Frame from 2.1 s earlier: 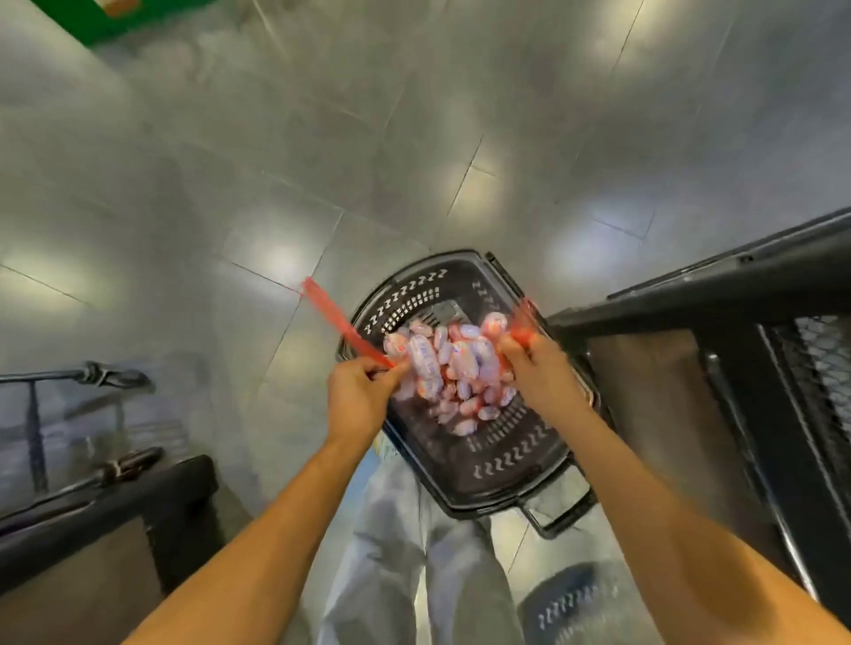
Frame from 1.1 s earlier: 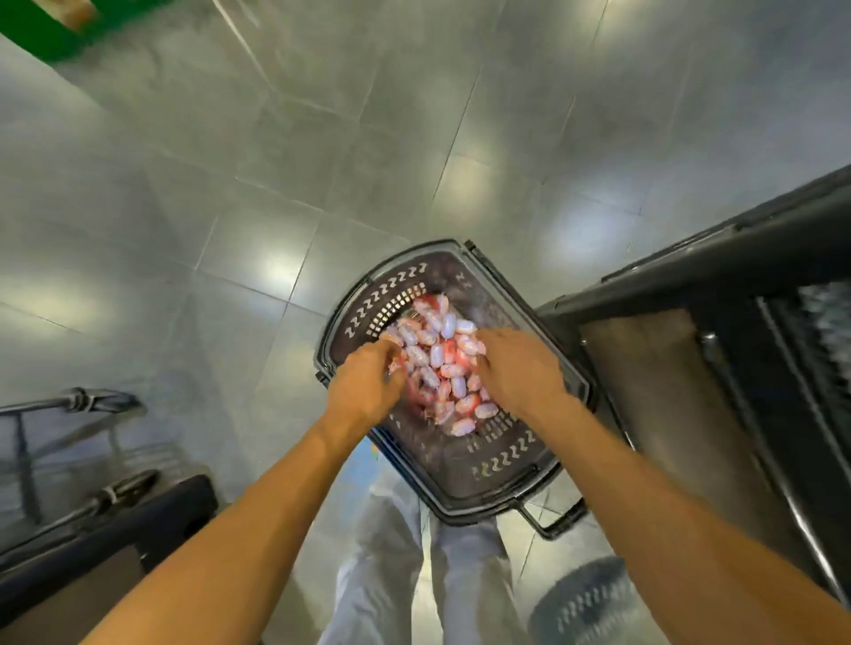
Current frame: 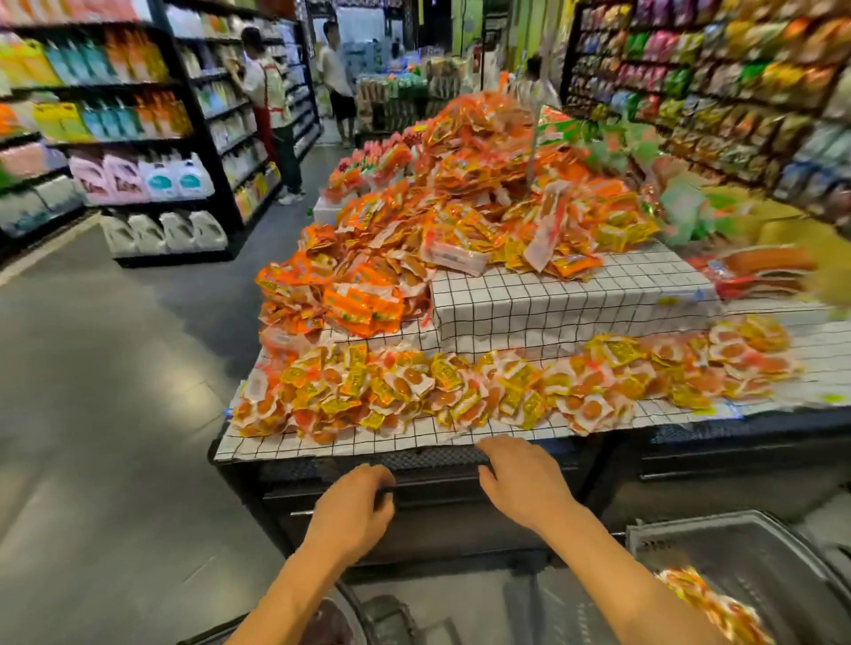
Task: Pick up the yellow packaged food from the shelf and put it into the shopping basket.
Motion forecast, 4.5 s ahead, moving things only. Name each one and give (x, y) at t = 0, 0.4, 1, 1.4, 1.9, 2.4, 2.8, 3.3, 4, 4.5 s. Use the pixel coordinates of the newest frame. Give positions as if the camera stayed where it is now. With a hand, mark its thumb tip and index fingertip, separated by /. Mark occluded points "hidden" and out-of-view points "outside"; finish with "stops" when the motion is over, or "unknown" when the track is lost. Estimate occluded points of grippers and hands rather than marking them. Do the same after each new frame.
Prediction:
mesh bag of yellow snack packets: (396, 388) (396, 388) (396, 388) (396, 388) (442, 399) (443, 396) (456, 386) (452, 359) (503, 347) (649, 360)
mesh bag of yellow snack packets: (459, 390) (459, 390) (459, 390) (459, 390) (507, 386) (525, 373) (530, 363) (540, 336) (614, 338) (778, 399)
left hand: (393, 488)/(398, 475) (487, 438)/(488, 430) (486, 413)/(476, 378) (490, 429)/(478, 385) (491, 403)/(477, 383) (484, 397)/(478, 380) (473, 357)/(475, 345) (461, 321)/(466, 307) (516, 313)/(524, 301) (659, 337)/(669, 325)
right hand: (478, 460)/(476, 439) (568, 416)/(560, 402) (503, 411)/(499, 361) (501, 401)/(493, 367) (515, 381)/(510, 355) (530, 356)/(534, 333) (536, 347)/(543, 320) (548, 322)/(553, 290) (622, 330)/(637, 298) (783, 405)/(827, 377)

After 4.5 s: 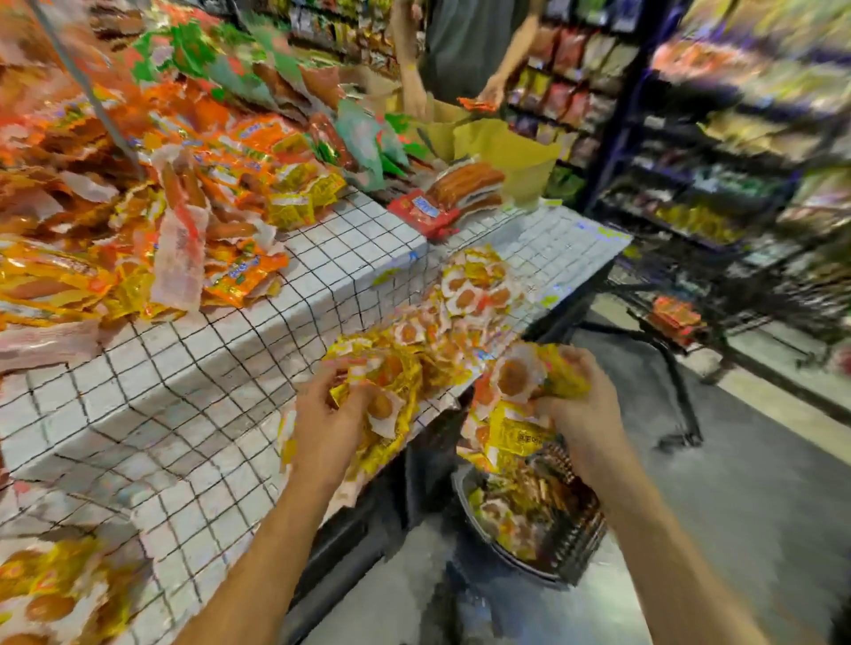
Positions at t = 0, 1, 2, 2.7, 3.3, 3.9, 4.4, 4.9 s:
mesh bag of yellow snack packets: (379, 399) (577, 416) (554, 432) (625, 401) hidden hidden hidden hidden
mesh bag of yellow snack packets: (512, 406) (635, 435) (573, 445) (651, 411) hidden hidden hidden hidden
mesh bag of yellow snack packets: (60, 592) (60, 592) (60, 592) (60, 592) (60, 592) (60, 592) (60, 592) (40, 628)
left hand: (370, 385)/(375, 365) (576, 409)/(580, 398) (546, 429)/(546, 424) (584, 337)/(582, 332) (362, 493)/(348, 474) outside outside outside
right hand: (518, 414)/(544, 361) (634, 435)/(654, 415) (588, 450)/(588, 440) (634, 345)/(622, 324) (423, 416)/(397, 395) outside outside outside

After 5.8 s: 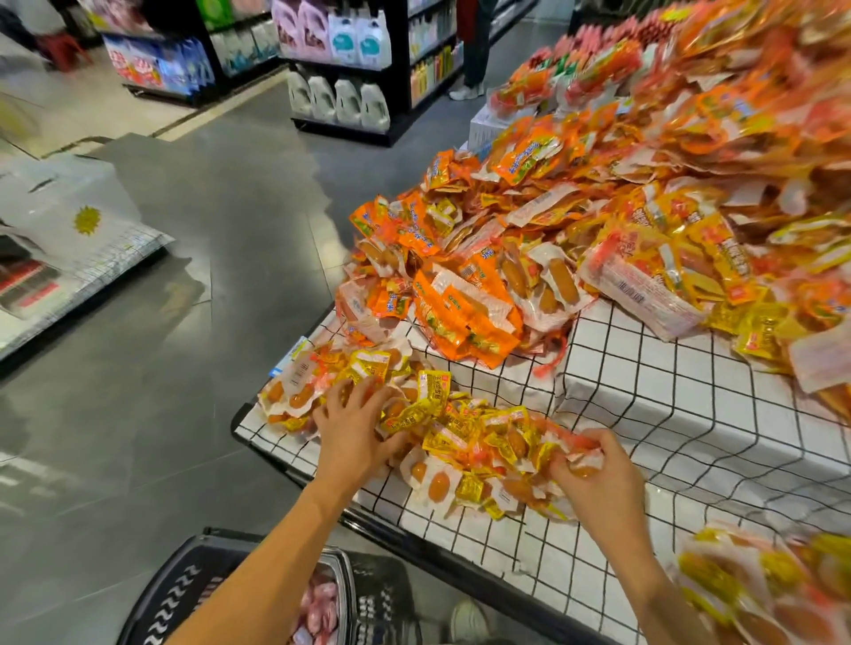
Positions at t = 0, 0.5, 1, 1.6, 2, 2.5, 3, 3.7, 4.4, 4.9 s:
mesh bag of yellow snack packets: (495, 459) (489, 455) (496, 437) (558, 460) outside outside hidden outside outside outside
mesh bag of yellow snack packets: (392, 396) (382, 393) (385, 382) (431, 388) (524, 490) outside outside outside outside outside
left hand: (410, 434)/(395, 391) (372, 371)/(382, 342) (363, 344)/(376, 320) (413, 363)/(429, 328) (528, 442)/(548, 418) outside outside outside outside outside
right hand: (550, 461)/(573, 446) (537, 436)/(557, 418) (537, 400)/(554, 383) (599, 439)/(627, 420) outside unknown

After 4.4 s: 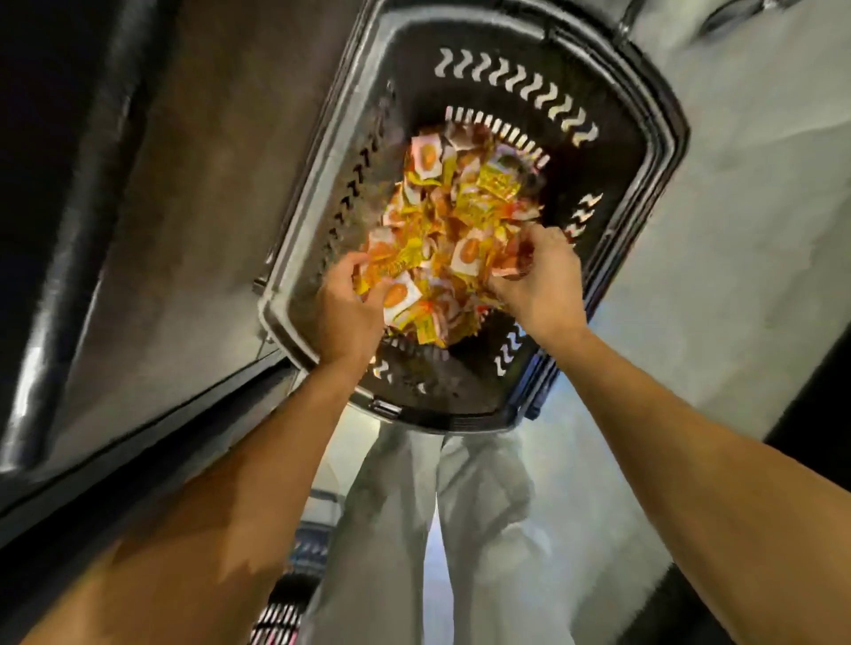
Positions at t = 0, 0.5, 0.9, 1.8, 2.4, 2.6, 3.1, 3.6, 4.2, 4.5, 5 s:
mesh bag of yellow snack packets: (481, 253) (528, 293) hidden hidden hidden hidden hidden hidden hidden hidden hidden
mesh bag of yellow snack packets: (399, 279) (420, 329) hidden hidden hidden hidden hidden hidden hidden hidden hidden
left hand: (389, 282)/(376, 261) (380, 315)/(368, 269) unknown
right hand: (488, 276)/(509, 251) (595, 303)/(615, 249) unknown

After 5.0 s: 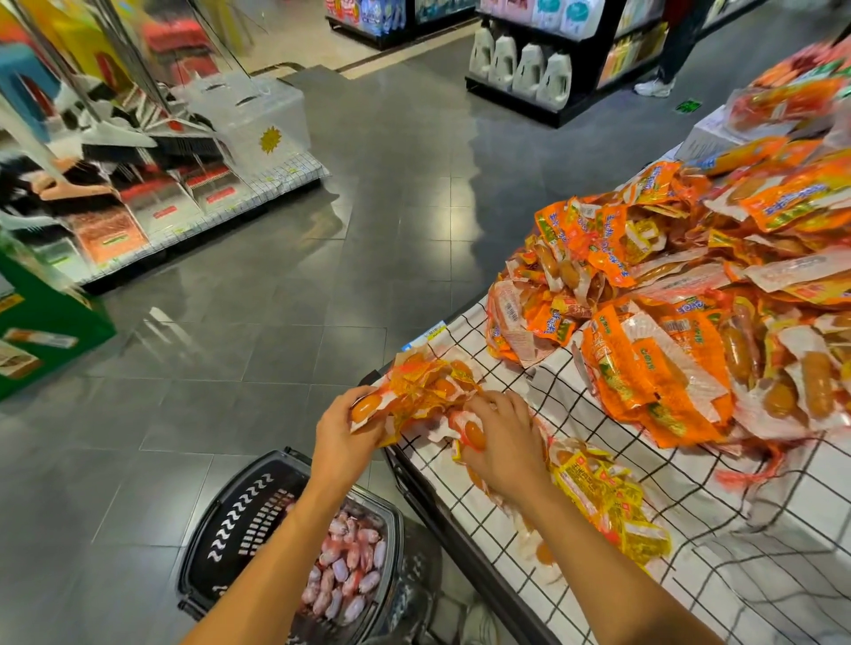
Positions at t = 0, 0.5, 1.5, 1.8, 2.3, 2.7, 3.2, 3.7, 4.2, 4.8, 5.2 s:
mesh bag of yellow snack packets: (412, 395) (425, 384) (451, 416) (517, 499) outside hidden hidden hidden outside outside hidden
mesh bag of yellow snack packets: (484, 447) (524, 419) (635, 476) outside outside hidden hidden hidden outside outside hidden
left hand: (390, 416)/(383, 391) (407, 371)/(409, 352) (421, 399)/(436, 372) (516, 470)/(535, 462) outside unknown
right hand: (465, 452)/(464, 407) (525, 390)/(543, 361) (659, 442)/(718, 411) outside unknown

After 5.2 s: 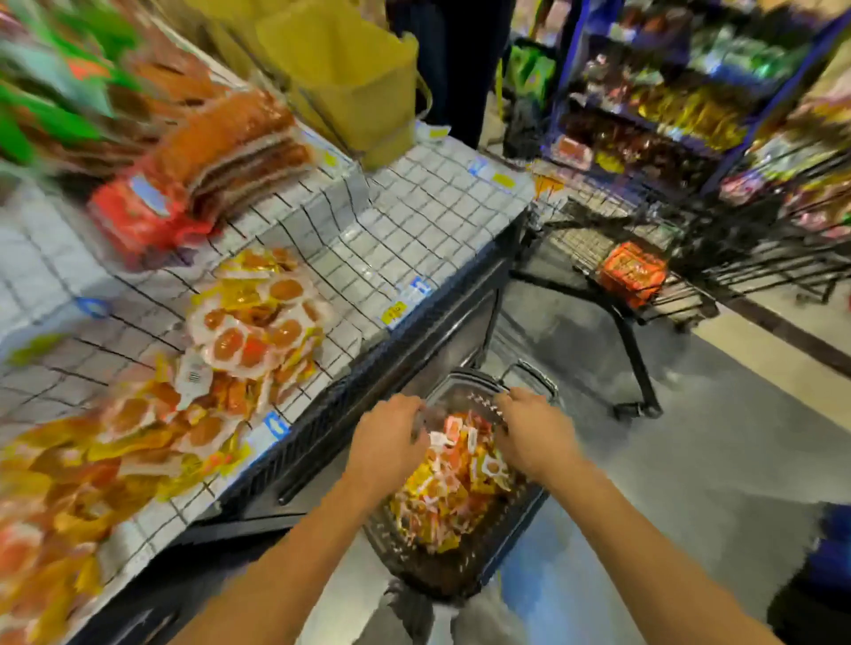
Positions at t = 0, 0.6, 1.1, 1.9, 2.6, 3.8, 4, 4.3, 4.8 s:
mesh bag of yellow snack packets: outside outside outside outside outside outside outside outside (404, 463)
mesh bag of yellow snack packets: (5, 592) (5, 592) (5, 592) (5, 592) (0, 588) outside outside (181, 534) (533, 448)
left hand: (425, 425)/(423, 413) (191, 561)/(192, 531) outside outside outside outside outside outside (387, 433)/(382, 452)
right hand: (496, 425)/(498, 405) (306, 427)/(282, 390) outside outside outside outside outside (116, 513)/(92, 453) (508, 429)/(524, 396)

